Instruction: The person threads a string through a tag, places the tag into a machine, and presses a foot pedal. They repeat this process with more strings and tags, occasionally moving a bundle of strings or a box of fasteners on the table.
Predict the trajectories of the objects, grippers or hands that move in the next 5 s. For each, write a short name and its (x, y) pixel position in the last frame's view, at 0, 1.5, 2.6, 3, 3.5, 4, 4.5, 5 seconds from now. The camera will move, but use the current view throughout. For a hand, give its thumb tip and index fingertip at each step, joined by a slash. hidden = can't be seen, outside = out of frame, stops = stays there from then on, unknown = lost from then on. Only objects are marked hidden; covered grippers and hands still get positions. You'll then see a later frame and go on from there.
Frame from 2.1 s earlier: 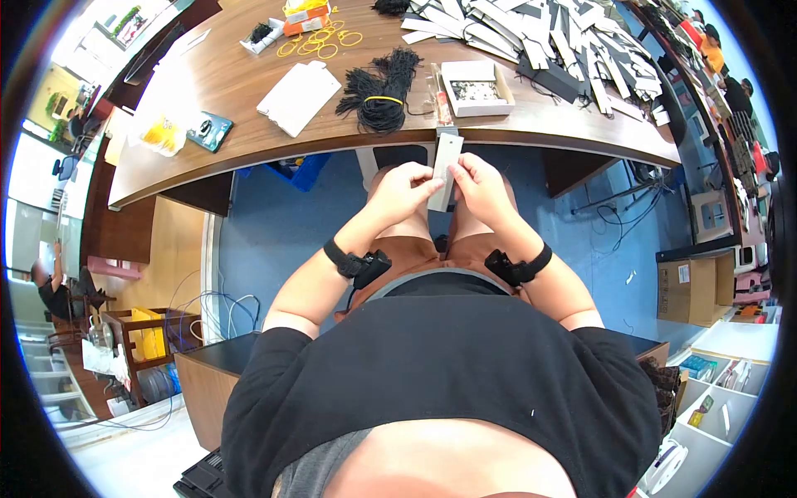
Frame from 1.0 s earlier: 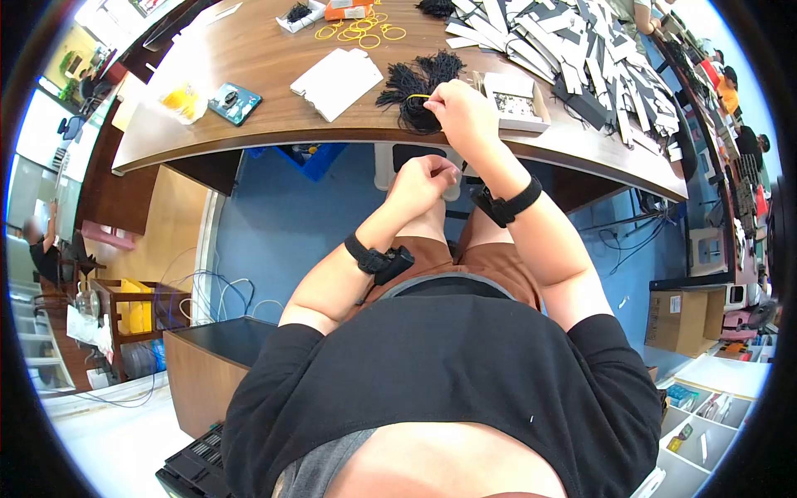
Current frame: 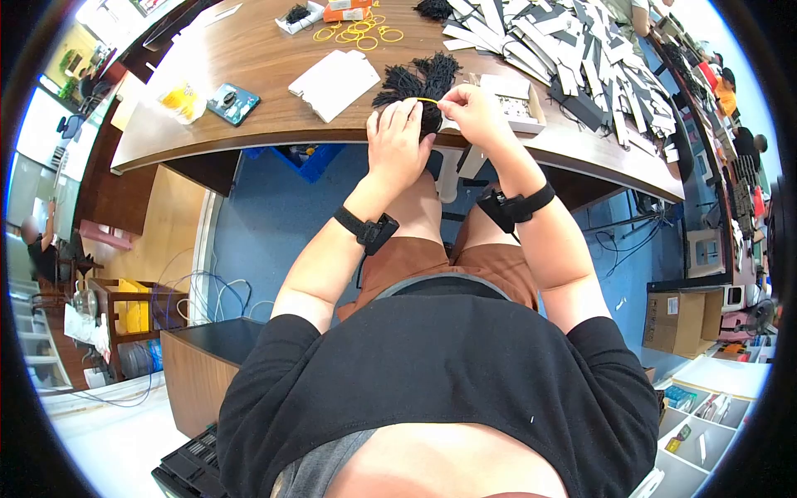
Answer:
black string loop: (438, 105) (480, 187) (468, 161) (457, 163) (463, 161) (466, 158) (468, 161) (464, 166)
small safety pin: hidden hidden hidden hidden hidden (501, 141) (493, 144) (480, 149)
left hand: (428, 136)/(420, 106) (494, 173)/(502, 192) (481, 149)/(484, 155) (469, 145)/(474, 147) (475, 146)/(479, 147) (477, 148)/(480, 145) (477, 154)/(482, 150) (474, 156)/(477, 155)
right hand: (440, 104)/(444, 105) (498, 163)/(484, 162) (507, 102)/(506, 99) (505, 98)/(507, 95) (525, 87)/(527, 85) (516, 138)/(504, 123) (508, 143)/(495, 128) (487, 154)/(481, 152)

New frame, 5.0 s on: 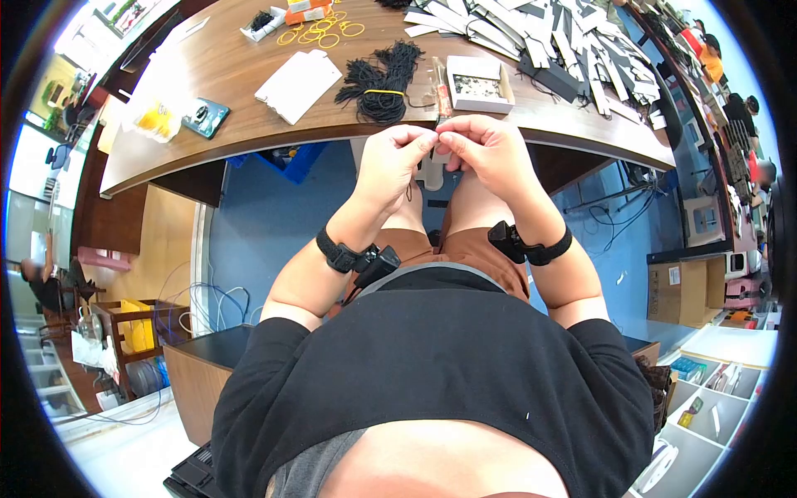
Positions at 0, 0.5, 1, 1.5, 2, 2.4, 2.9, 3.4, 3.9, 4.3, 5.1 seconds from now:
black string loop: (423, 152) (431, 146) (446, 143) (446, 139) (450, 142) (444, 143) (436, 150) (445, 159) (459, 161) (456, 160) (455, 147)
left hand: (433, 140)/(437, 139) (437, 146)/(440, 145) (442, 150)/(442, 148) (442, 143)/(440, 144) (442, 145)/(441, 144) (428, 145)/(424, 153) (441, 159)/(439, 153) (445, 167)/(446, 163) (453, 166)/(455, 162) (455, 161)/(453, 156) (446, 149)/(450, 147)
right hand: (445, 136)/(439, 135) (455, 132)/(447, 113) (459, 142)/(456, 130) (462, 150)/(458, 129) (464, 148)/(463, 133) (469, 147)/(472, 144) (452, 150)/(454, 144) (453, 168)/(455, 163) (466, 160)/(468, 172) (466, 158)/(465, 163) (466, 158)/(463, 145)

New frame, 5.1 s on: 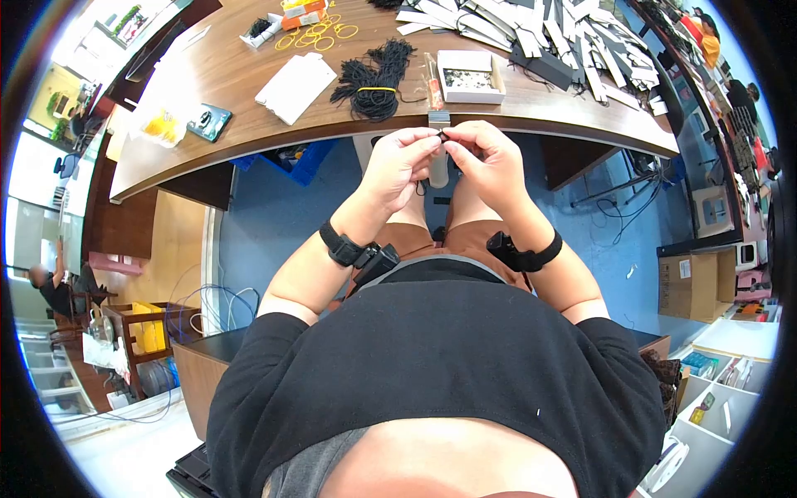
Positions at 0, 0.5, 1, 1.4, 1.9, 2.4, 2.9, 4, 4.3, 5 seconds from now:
white paper tag: (440, 147) (440, 147) (440, 147) (440, 147) (440, 147) (440, 147) (440, 147) (434, 137) (435, 141) (430, 166)
black string loop: (442, 137) (452, 141) (448, 141) (451, 140) (442, 149) (451, 155) (443, 158) (438, 145) (437, 142) (437, 154)
left hand: (434, 139)/(438, 138) (443, 148)/(446, 143) (446, 149)/(448, 143) (443, 149)/(445, 144) (423, 143)/(419, 146) (432, 149)/(431, 149) (435, 157)/(434, 156) (436, 152)/(440, 151) (434, 154)/(439, 154) (421, 169)/(424, 173)
right hand: (453, 147)/(449, 134) (464, 144)/(465, 141) (455, 145)/(450, 136) (465, 136)/(457, 127) (468, 150)/(461, 140) (448, 155)/(450, 156) (451, 151)/(450, 152) (447, 137)/(447, 126) (447, 137)/(447, 131) (456, 131)/(450, 137)

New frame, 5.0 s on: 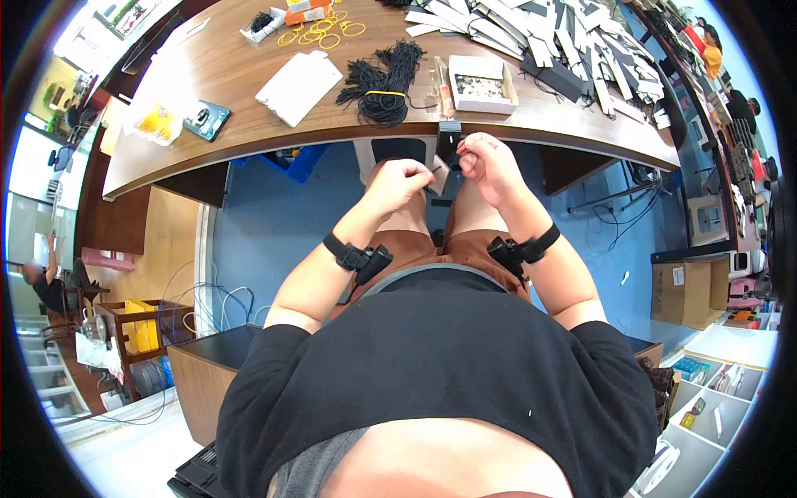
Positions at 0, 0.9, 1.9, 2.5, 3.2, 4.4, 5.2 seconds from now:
white paper tag: hidden hidden hidden (279, 80) (458, 155) hidden (465, 147)
black string loop: hidden hidden hidden hidden hidden (393, 120) (440, 176)
left hand: (429, 177)/(431, 182) (428, 160)/(440, 156) (421, 159)/(422, 131) (293, 99)/(283, 97) (436, 174)/(432, 170) (397, 136)/(411, 140) (453, 157)/(460, 173)
right hand: (467, 142)/(461, 147) (447, 163)/(443, 150) (470, 152)/(475, 153) (466, 112)/(461, 103) (450, 161)/(447, 161) (394, 114)/(397, 113) (459, 144)/(439, 151)

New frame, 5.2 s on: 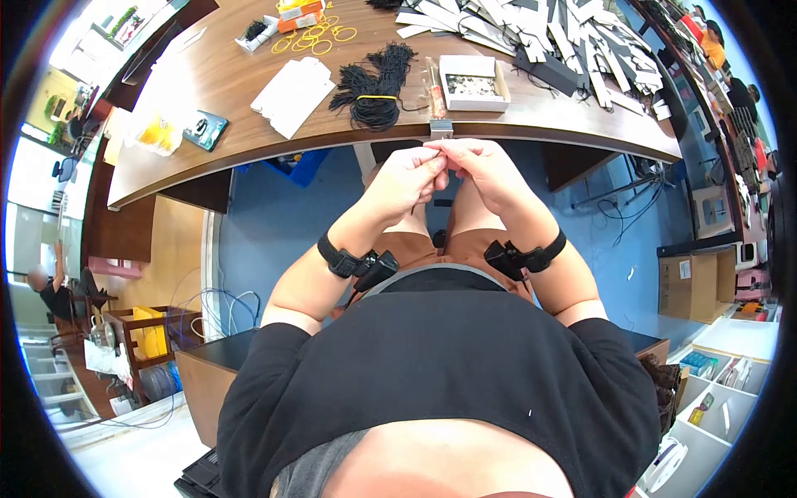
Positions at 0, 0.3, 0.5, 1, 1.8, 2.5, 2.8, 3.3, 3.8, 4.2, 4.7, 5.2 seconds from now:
black string loop: (431, 178) (441, 177) (452, 161) (425, 180) (421, 155) (433, 142) (437, 143) (435, 141) (444, 144) (439, 151) (437, 149) (445, 155)
small safety pin: hidden hidden hidden hidden hidden (450, 138) (452, 141) (448, 143) (444, 144) (438, 149) (435, 153) hidden
left hand: (443, 158)/(451, 174) (451, 166)/(458, 183) (454, 173)/(468, 170) (440, 150)/(446, 151) (427, 140)/(432, 144) (432, 145)/(431, 144) (434, 146)/(434, 146) (430, 145)/(429, 143) (437, 150)/(440, 151) (435, 155)/(434, 154) (430, 158)/(429, 155) (434, 161)/(431, 160)
right hand: (447, 145)/(429, 152) (461, 141)/(440, 146) (456, 146)/(440, 151) (446, 141)/(436, 141) (475, 67)/(474, 64) (466, 129)/(454, 112) (469, 134)/(456, 116) unknown

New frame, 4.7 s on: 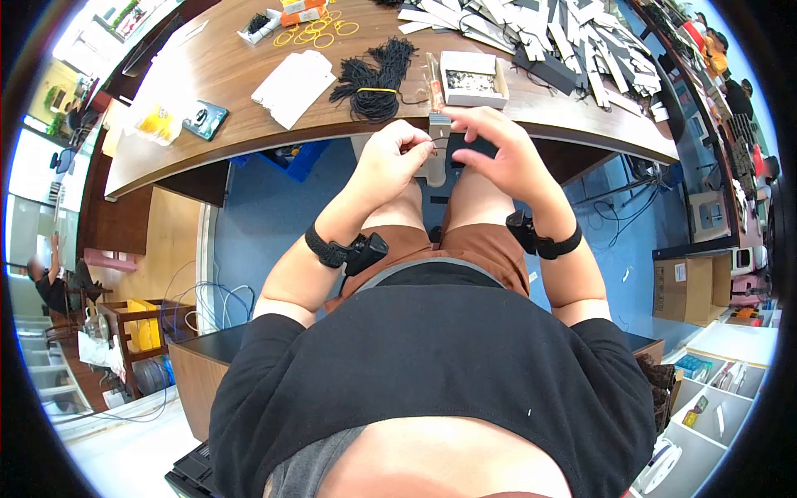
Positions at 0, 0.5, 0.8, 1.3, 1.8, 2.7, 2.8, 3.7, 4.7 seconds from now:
black string loop: (436, 141) (443, 146) (448, 143) (421, 168) (439, 151) (442, 151) (438, 148) (445, 146) (459, 145)
left hand: (428, 149)/(428, 147) (432, 153)/(430, 151) (435, 150)/(432, 146) (425, 136)/(432, 144) (441, 162)/(443, 154) (440, 154)/(440, 151) (437, 150)/(436, 147) (440, 145)/(446, 146) (448, 153)/(449, 151)
right hand: (458, 151)/(449, 116) (453, 163)/(453, 142) (463, 147)/(464, 140) (458, 176)/(456, 169) (450, 152)/(451, 148) (450, 145)/(451, 159) (450, 145)/(451, 147) (457, 151)/(459, 143) (472, 140)/(463, 137)

